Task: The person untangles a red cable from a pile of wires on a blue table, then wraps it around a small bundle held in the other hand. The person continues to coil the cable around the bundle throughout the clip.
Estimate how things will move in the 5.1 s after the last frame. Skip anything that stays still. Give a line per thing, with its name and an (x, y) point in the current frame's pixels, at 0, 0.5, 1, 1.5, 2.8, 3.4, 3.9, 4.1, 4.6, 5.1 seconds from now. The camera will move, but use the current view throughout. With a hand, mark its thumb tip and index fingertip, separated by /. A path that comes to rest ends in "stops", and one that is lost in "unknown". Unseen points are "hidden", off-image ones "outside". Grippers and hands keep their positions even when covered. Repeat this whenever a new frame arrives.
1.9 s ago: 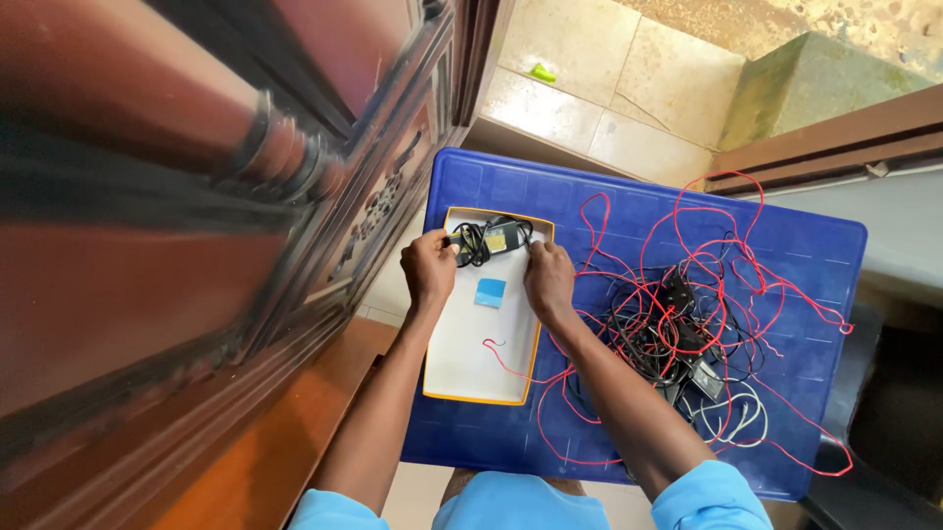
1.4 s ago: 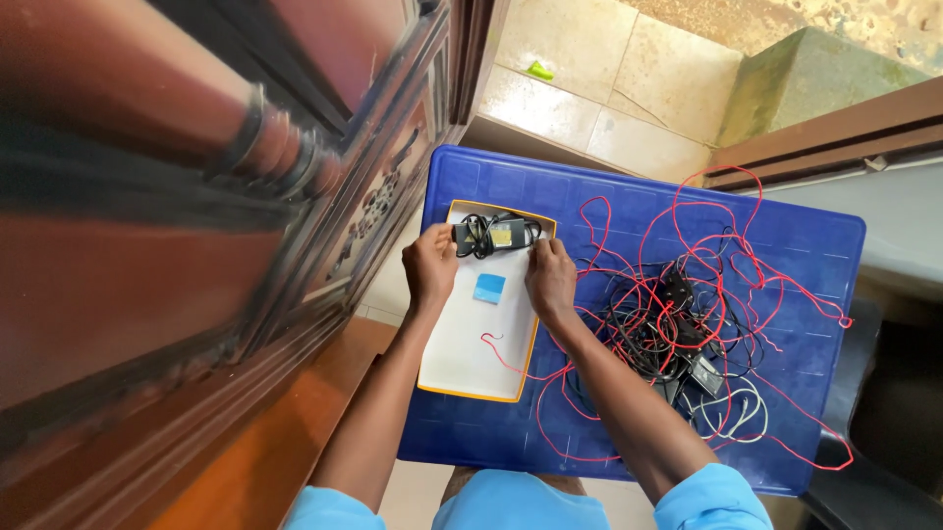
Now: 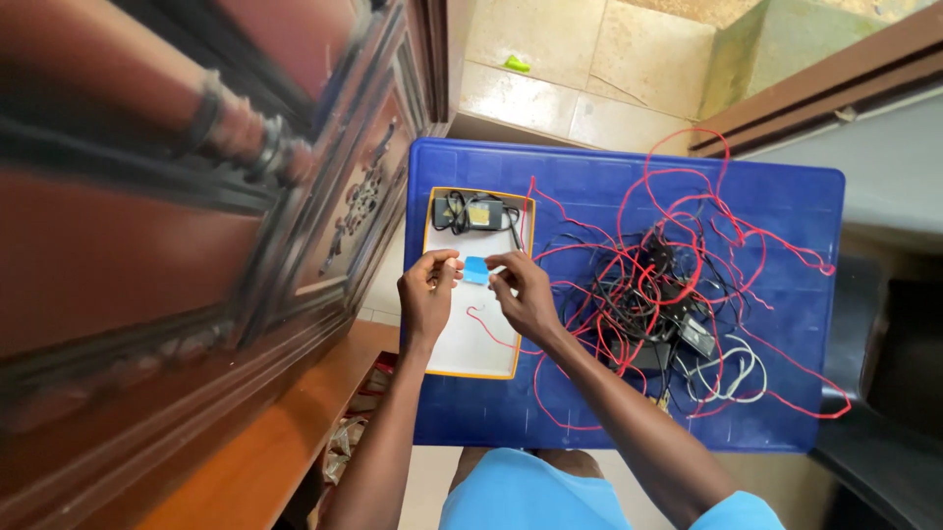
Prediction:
yellow patterned cloth bundle: (663, 400) (663, 400) (663, 400) (663, 400) (723, 430) (727, 370) outside outside outside outside
long red cable: (715, 224) (715, 224) (715, 224) (715, 224) (715, 224) (715, 224) (873, 296) (866, 319) outside (863, 307)
left hand: (451, 260)/(458, 254) (551, 285)/(556, 277) (634, 349)/(636, 342) (646, 380)/(644, 373) (618, 403)/(619, 399) (672, 356)/(658, 339) (674, 330)/(657, 315) (717, 330)/(683, 291) (688, 297)/(679, 285) (726, 294)/(723, 297)
right hand: (492, 278)/(487, 264) (576, 318)/(573, 307) (685, 367)/(683, 354) (663, 392)/(662, 382) (704, 415)/(714, 394) (706, 349)/(700, 342) outside/(942, 374) outside outside outside

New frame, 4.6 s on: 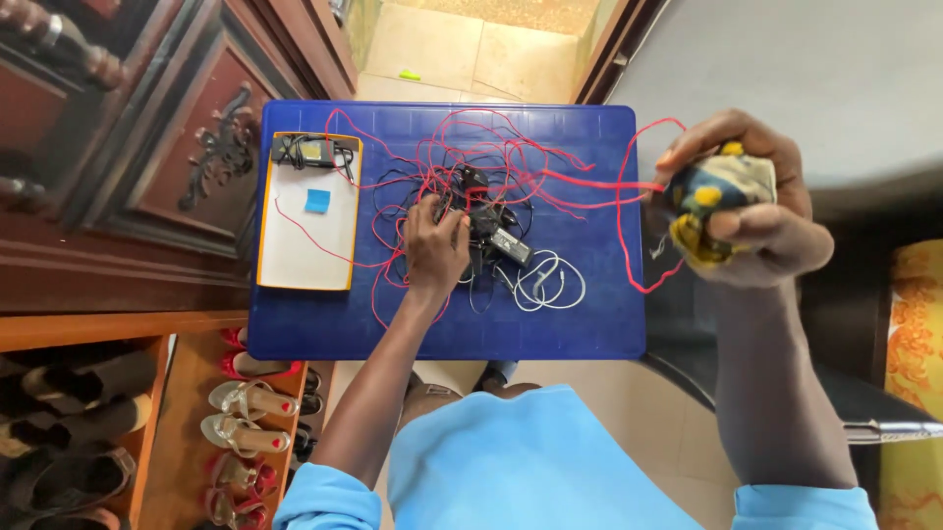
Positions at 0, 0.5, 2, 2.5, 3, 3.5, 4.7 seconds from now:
yellow patterned cloth bundle: (719, 199) (669, 173) (641, 146) (508, 205) (610, 151) (696, 186) (644, 481)
long red cable: (604, 185) (590, 203) (551, 177) (530, 129) (544, 158) (587, 298) (584, 407)
left hand: (466, 221)/(458, 213) (461, 197)/(464, 202) (464, 160)/(484, 161) (488, 157)/(504, 91) (510, 227)/(500, 233) (533, 235)/(526, 214) (538, 499)/(558, 483)
right hand: (734, 218)/(702, 149) (645, 182)/(649, 140) (608, 178)/(614, 139) (482, 220)/(493, 176) (573, 148)/(603, 116) (676, 163)/(746, 126) (604, 426)/(637, 416)

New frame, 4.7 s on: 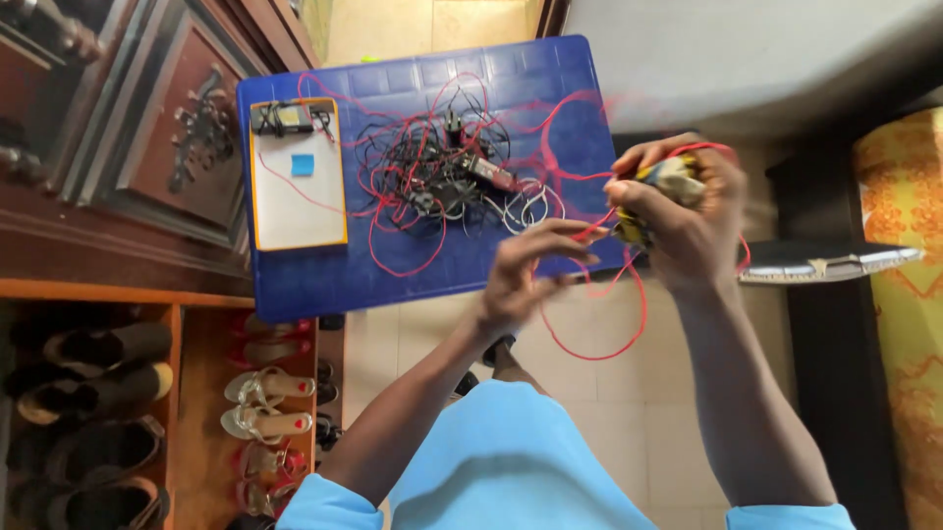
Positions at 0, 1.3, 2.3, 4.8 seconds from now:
yellow patterned cloth bundle: (659, 196) outside (793, 308) outside
long red cable: (597, 243) (785, 308) (715, 331) (771, 379)
left hand: (572, 283)/(587, 260) (600, 277)/(591, 274) (607, 303)/(605, 293) (557, 293)/(561, 279)
right hand: (617, 189)/(643, 171) outside (759, 319)/(765, 305) outside

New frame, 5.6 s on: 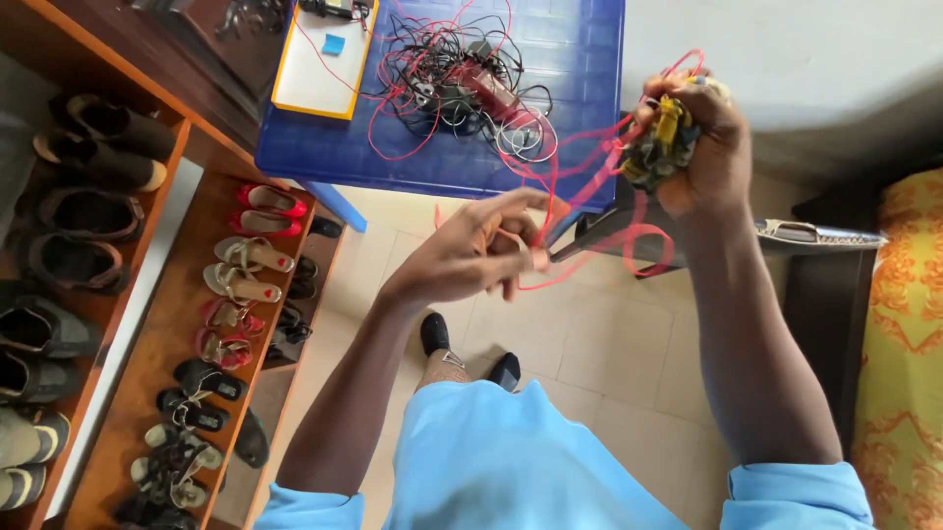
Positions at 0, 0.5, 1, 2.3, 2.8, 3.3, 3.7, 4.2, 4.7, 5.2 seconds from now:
yellow patterned cloth bundle: (662, 140) (775, 143) (817, 204) (667, 232) (633, 211) (595, 228) (646, 199) (690, 195) (701, 213) (727, 235)
long red cable: (582, 191) (622, 189) (646, 202) (589, 196) (535, 191) (538, 245) (571, 191) (589, 172) (591, 175) (602, 187)
left hand: (537, 254)/(555, 210) (509, 197)/(515, 187) (483, 146)/(475, 99) (475, 86)/(498, 56) (494, 117)/(549, 126) (549, 256)/(556, 256) (493, 186)/(487, 146) (484, 169)/(474, 159) (509, 173)/(506, 171) (497, 129)/(501, 127)
right hand: (689, 88)/(678, 88) (746, 142)/(774, 103) (793, 222)/(814, 191) (638, 249)/(640, 230) (596, 207)/(606, 182) (557, 200)/(551, 193) (618, 171)/(609, 152) (675, 153)/(662, 140) (685, 183)/(677, 163) (698, 219)/(684, 207)

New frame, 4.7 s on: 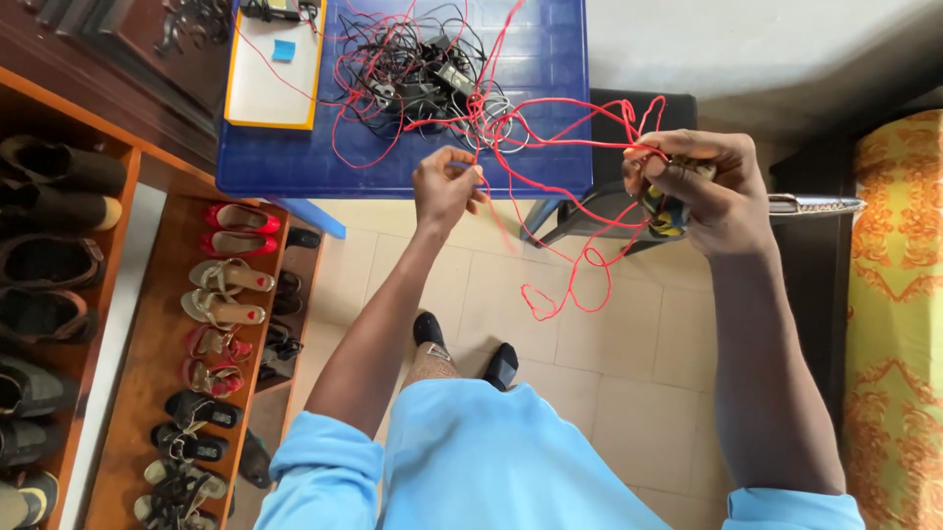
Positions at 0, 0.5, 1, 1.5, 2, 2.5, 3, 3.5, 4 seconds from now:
yellow patterned cloth bundle: (670, 196) (698, 217) (740, 199) (734, 184) (751, 193) (748, 203) (706, 204) (598, 218) (518, 299)
long red cable: (560, 162) (572, 174) (607, 167) (611, 158) (605, 160) (600, 196) (595, 184) (509, 234) (446, 340)
left hand: (478, 165)/(475, 163) (463, 120)/(466, 118) (443, 128)/(437, 125) (435, 186)/(432, 191) (443, 185)/(420, 142) (513, 190)/(507, 152) (553, 271)/(580, 236) (498, 315)/(511, 285) (504, 383)/(527, 375)
right hand: (651, 166)/(642, 146) (667, 203)/(652, 192) (751, 169)/(755, 155) (753, 146)/(740, 146) (806, 144)/(796, 132) (792, 167)/(800, 142) (711, 160)/(697, 157) (602, 157)/(587, 135) (513, 225)/(493, 200)

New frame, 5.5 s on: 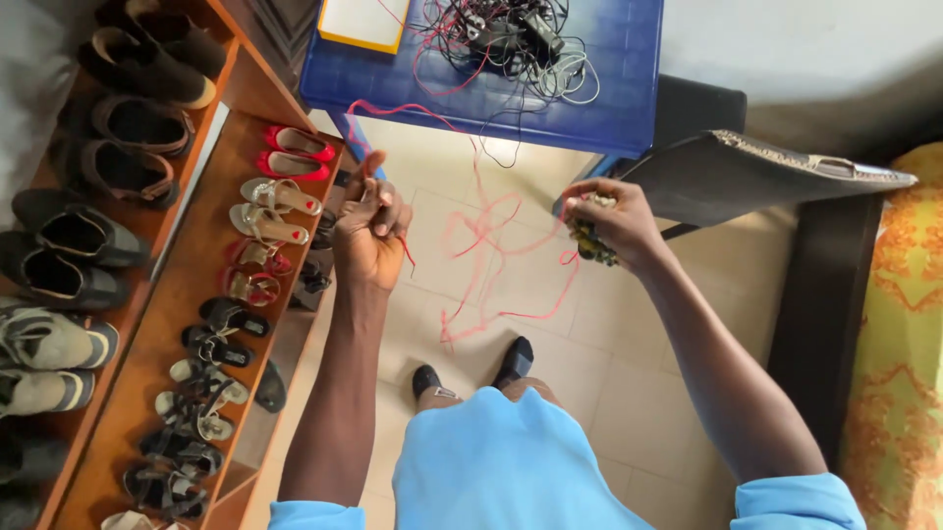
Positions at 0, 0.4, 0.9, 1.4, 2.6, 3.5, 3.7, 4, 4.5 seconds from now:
yellow patterned cloth bundle: (594, 228) (606, 214) (602, 217) (556, 191) (544, 218) (487, 243) (484, 261) (500, 251) (532, 214)
long red cable: (483, 236) (518, 186) (494, 228) (480, 235) (487, 254) (460, 260) (448, 251) (452, 257) (480, 275)
left hand: (368, 181)/(380, 156) (378, 179)/(396, 158) (424, 195)/(441, 184) (476, 234)/(495, 212) (478, 196)/(486, 193) (443, 180)/(454, 180) (393, 144)/(404, 145) (408, 143)/(421, 155) (487, 190)/(505, 196)
right hand: (571, 200)/(566, 195) (590, 188)/(592, 162) (583, 190)/(585, 180) (553, 188)/(585, 142) (514, 204)/(549, 181) (467, 227)/(482, 227) (465, 245)/(476, 251) (479, 246)/(488, 224) (533, 219)/(551, 176)

